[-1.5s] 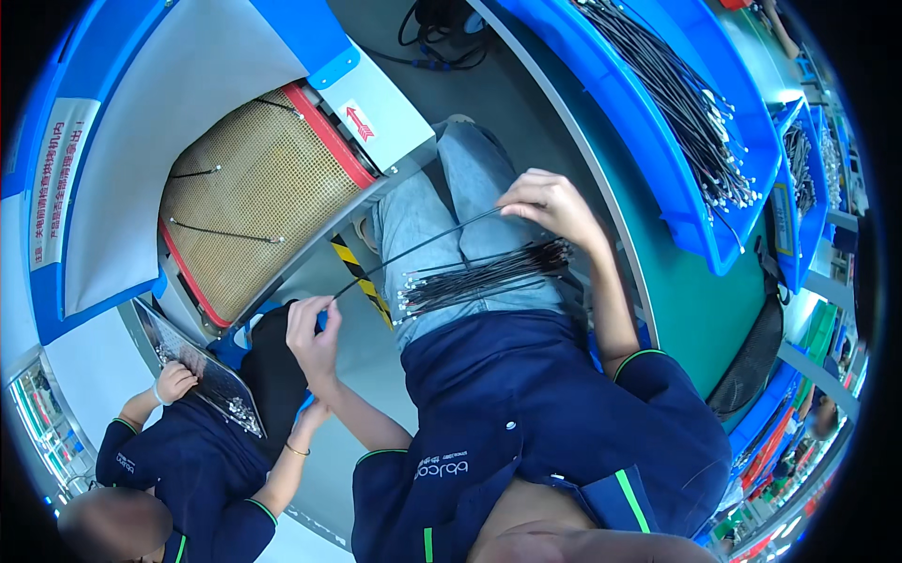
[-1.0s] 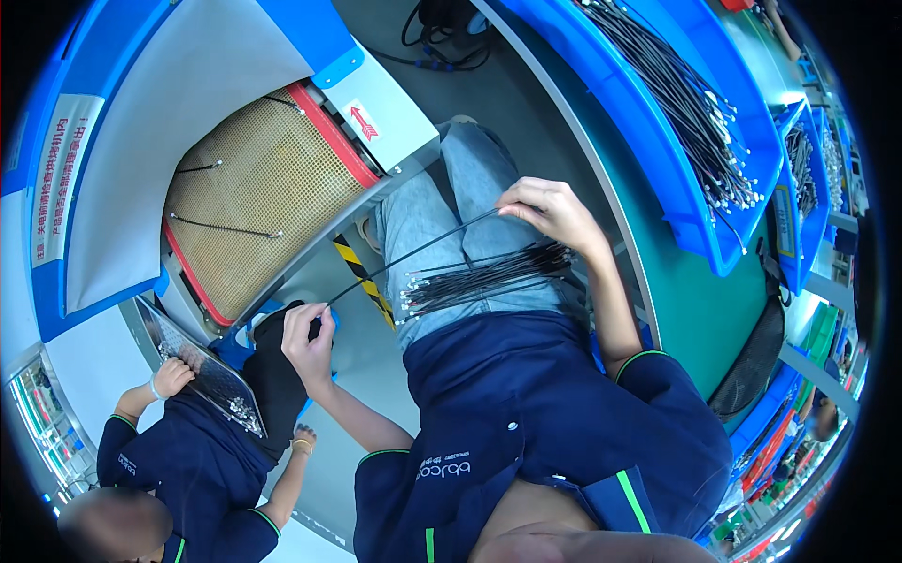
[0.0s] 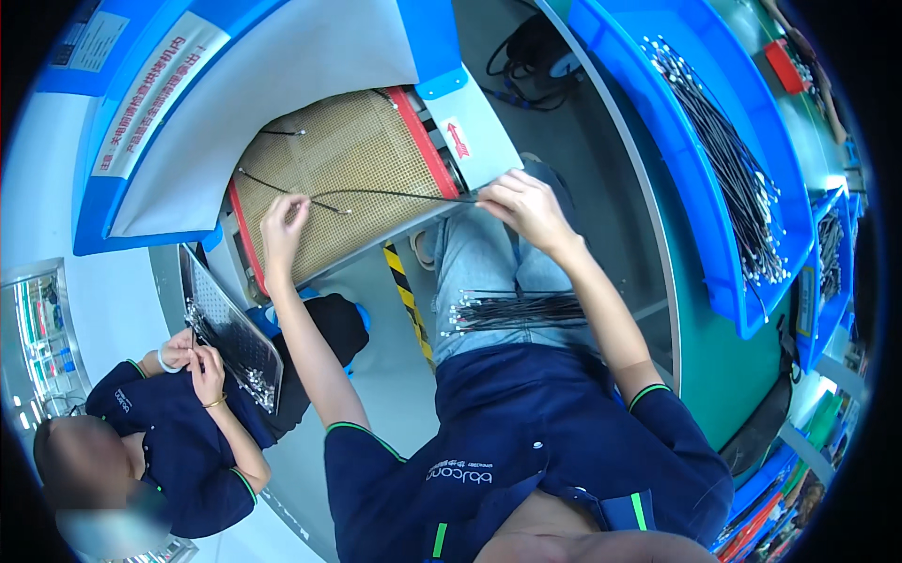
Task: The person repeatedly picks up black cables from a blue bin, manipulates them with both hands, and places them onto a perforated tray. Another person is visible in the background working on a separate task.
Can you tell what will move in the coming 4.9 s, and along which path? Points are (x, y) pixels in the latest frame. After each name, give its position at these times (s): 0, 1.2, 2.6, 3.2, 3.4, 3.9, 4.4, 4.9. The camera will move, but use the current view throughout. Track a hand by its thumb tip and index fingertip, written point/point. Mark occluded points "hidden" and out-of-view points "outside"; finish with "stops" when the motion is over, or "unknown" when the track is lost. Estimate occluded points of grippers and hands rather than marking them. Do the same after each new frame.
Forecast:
black cable with metal terminals: (390, 193) (390, 147) stops
black cable with metal terminals: hidden hidden (556, 272) (553, 266) (553, 269) (549, 268) (545, 263) (519, 262)
left hand: (305, 205)/(302, 200) (429, 289)/(432, 278) (481, 284)/(480, 271) (483, 288)/(483, 278) (483, 288)/(485, 278) (467, 288)/(466, 282) (466, 287)/(463, 282) (434, 282)/(430, 277)
right hand: (484, 210)/(487, 202) (541, 300)/(541, 291) (512, 283)/(511, 275) (520, 285)/(516, 272) (519, 285)/(515, 274) (519, 283)/(514, 271) (514, 278)/(517, 269) (529, 265)/(534, 258)

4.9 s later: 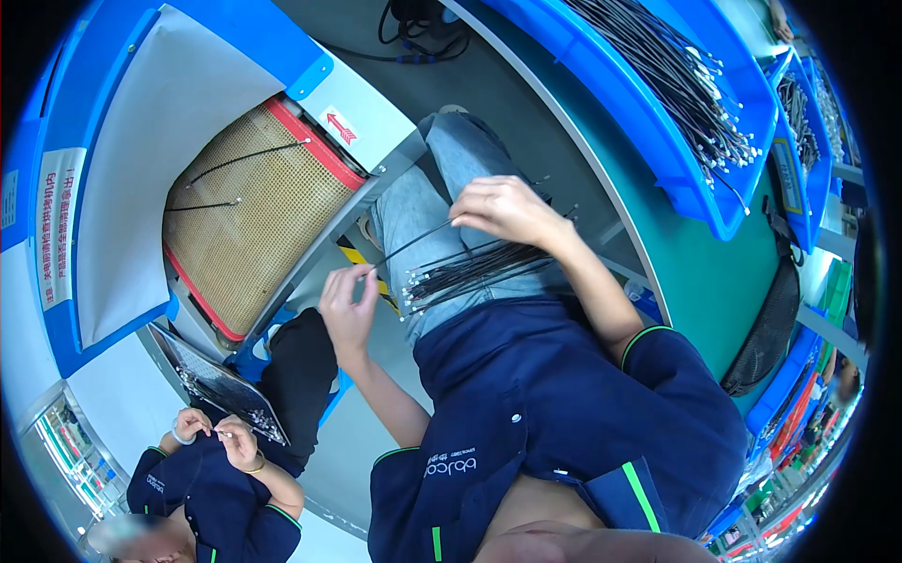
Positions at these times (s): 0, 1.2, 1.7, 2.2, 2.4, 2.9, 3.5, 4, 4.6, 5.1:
black cable with metal terminals: (448, 225) (413, 253) (417, 257) (416, 249) (376, 261) (256, 229) (241, 201) (245, 190) stops
right hand: (458, 226)/(462, 216) (508, 211)/(502, 197) (510, 221)/(511, 210) (512, 225)/(517, 215) (501, 231)/(505, 221) (385, 212)/(385, 202) (352, 188)/(347, 174) (491, 250)/(489, 240) (483, 242)/(480, 233) (445, 264)/(439, 254)

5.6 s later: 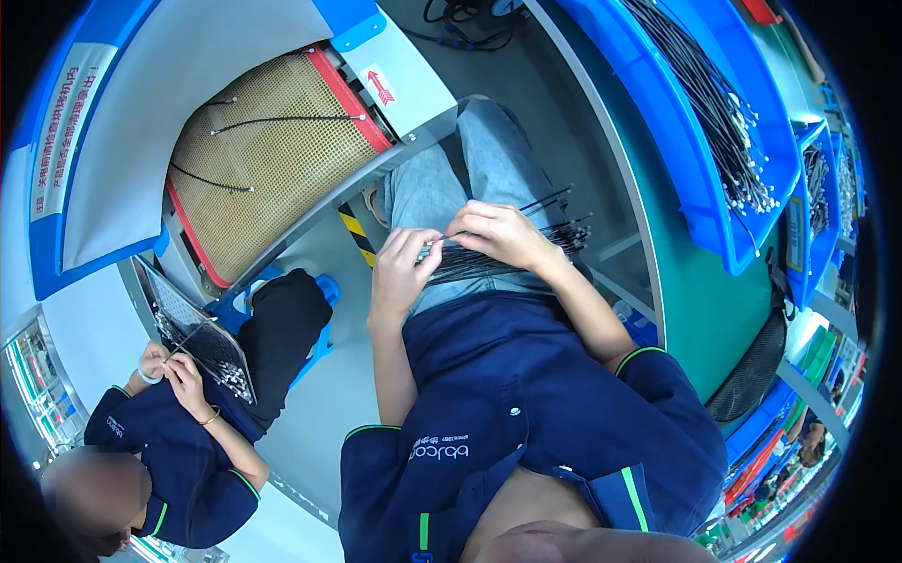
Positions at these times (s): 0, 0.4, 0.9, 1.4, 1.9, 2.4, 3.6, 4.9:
black cable with metal terminals: (496, 220) (504, 215) (494, 210) (428, 206) (423, 213) (416, 221) (405, 230) (299, 130)
left hand: (440, 244)/(435, 237) (434, 241)/(430, 233) (425, 242)/(423, 235) (335, 261)/(331, 257) (328, 269)/(322, 264) (317, 273)/(312, 270) (305, 271)/(301, 269) (236, 137)/(234, 131)
right hand: (455, 243)/(455, 233) (453, 241)/(450, 229) (460, 233)/(455, 225) (516, 187)/(517, 176) (522, 189)/(518, 179) (518, 203)/(516, 192) (510, 218)/(512, 211) (378, 154)/(376, 142)

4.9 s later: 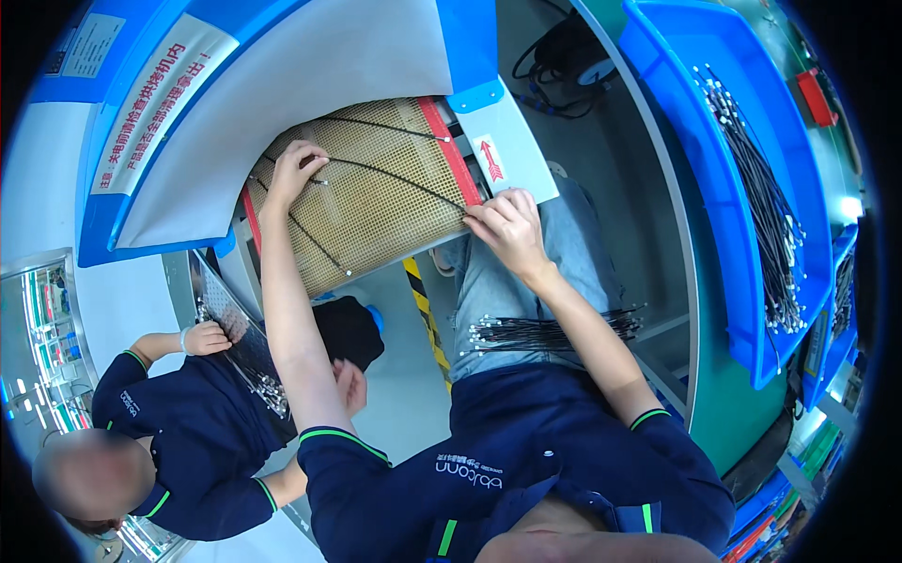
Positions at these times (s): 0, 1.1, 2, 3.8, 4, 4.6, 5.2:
black cable with metal terminals: (395, 176) (412, 189) stops
black cable with metal terminals: hidden hidden (558, 310) (577, 307) (573, 310) (572, 300) (550, 295)
left hand: (324, 162)/(322, 154) outside (481, 330)/(474, 301) (496, 327)/(499, 321) (495, 326)/(498, 318) (485, 314)/(483, 306) (508, 296)/(513, 282)
right hand: (471, 222)/(474, 211) (557, 319)/(557, 312) (565, 315)/(559, 305) (537, 323)/(531, 314) (537, 323)/(530, 312) (561, 307)/(558, 298) (536, 306)/(537, 293)

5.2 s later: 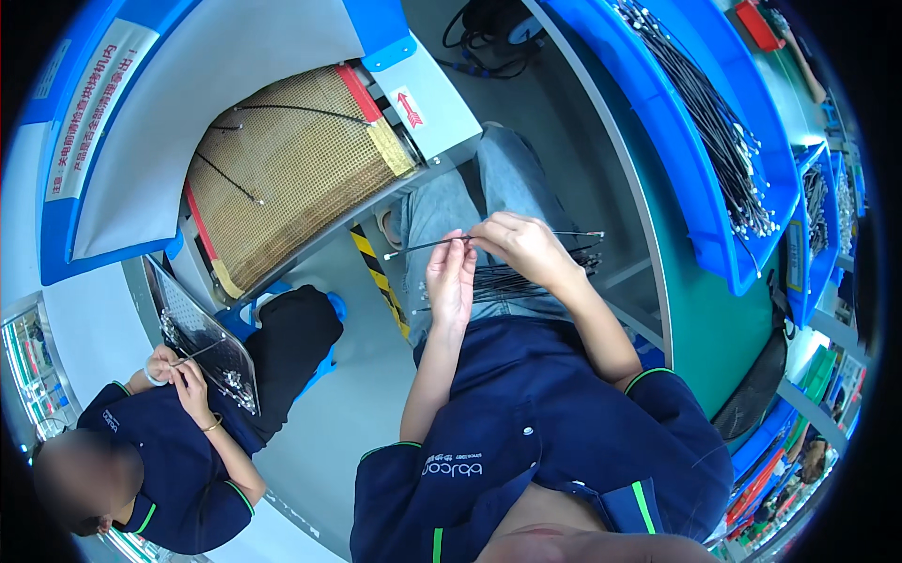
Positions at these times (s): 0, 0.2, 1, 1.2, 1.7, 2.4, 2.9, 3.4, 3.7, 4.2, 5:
black cable with metal terminals: (493, 235) (481, 232) (453, 231) (454, 231) (452, 231) (431, 235) (357, 181) (289, 136) (291, 133) (323, 115) (323, 115)
left hand: (451, 244)/(455, 230) (435, 245)/(438, 234) (385, 257)/(389, 245) (387, 256)/(390, 245) (390, 254)/(392, 242) (398, 239)/(401, 230) (479, 321)/(500, 315) outside (529, 561)/outside (485, 504)/(497, 520) (443, 269)/(435, 254)
right hand: (479, 247)/(477, 234) (489, 241)/(491, 230) (531, 232)/(532, 221) (533, 232)/(533, 223) (532, 231)/(537, 225) (510, 236)/(516, 223) (465, 190)/(472, 181) (364, 143)/(372, 138) (362, 143)/(369, 136) (484, 233)/(486, 227) (509, 263)/(514, 258)

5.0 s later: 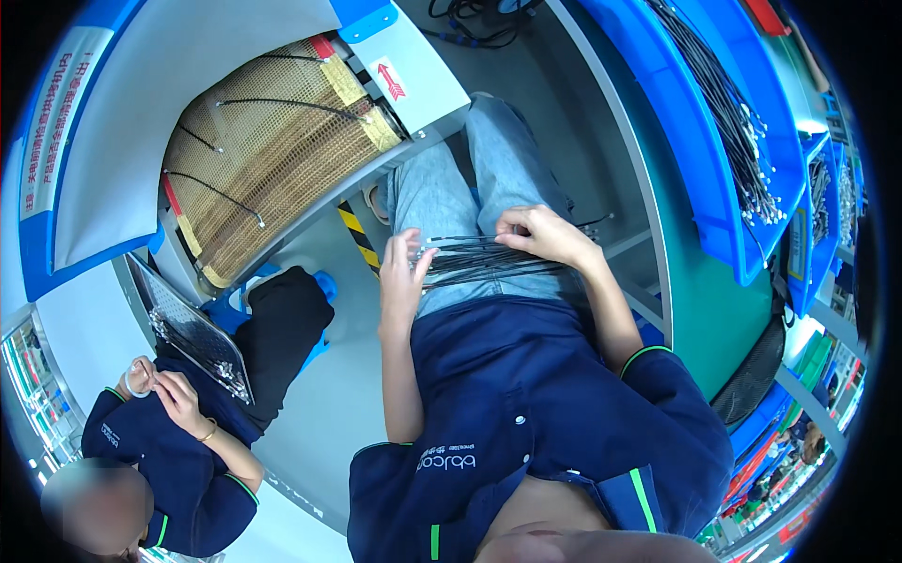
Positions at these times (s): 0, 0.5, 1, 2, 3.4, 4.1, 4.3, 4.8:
black cable with metal terminals: (512, 236) (520, 215) (520, 214) (514, 216) (480, 210) (430, 213) stops
left hand: (432, 247)/(423, 232) (438, 247)/(433, 241) (442, 251)/(440, 240) (437, 250)/(433, 244) (433, 226)/(422, 206) (375, 232)/(377, 221) stops
right hand: (501, 241)/(506, 235) (479, 235)/(477, 226) (489, 237)/(481, 229) (483, 233)/(478, 226) (486, 218)/(483, 208) (510, 202)/(510, 193) (508, 206)/(510, 200) (511, 217)/(514, 209)

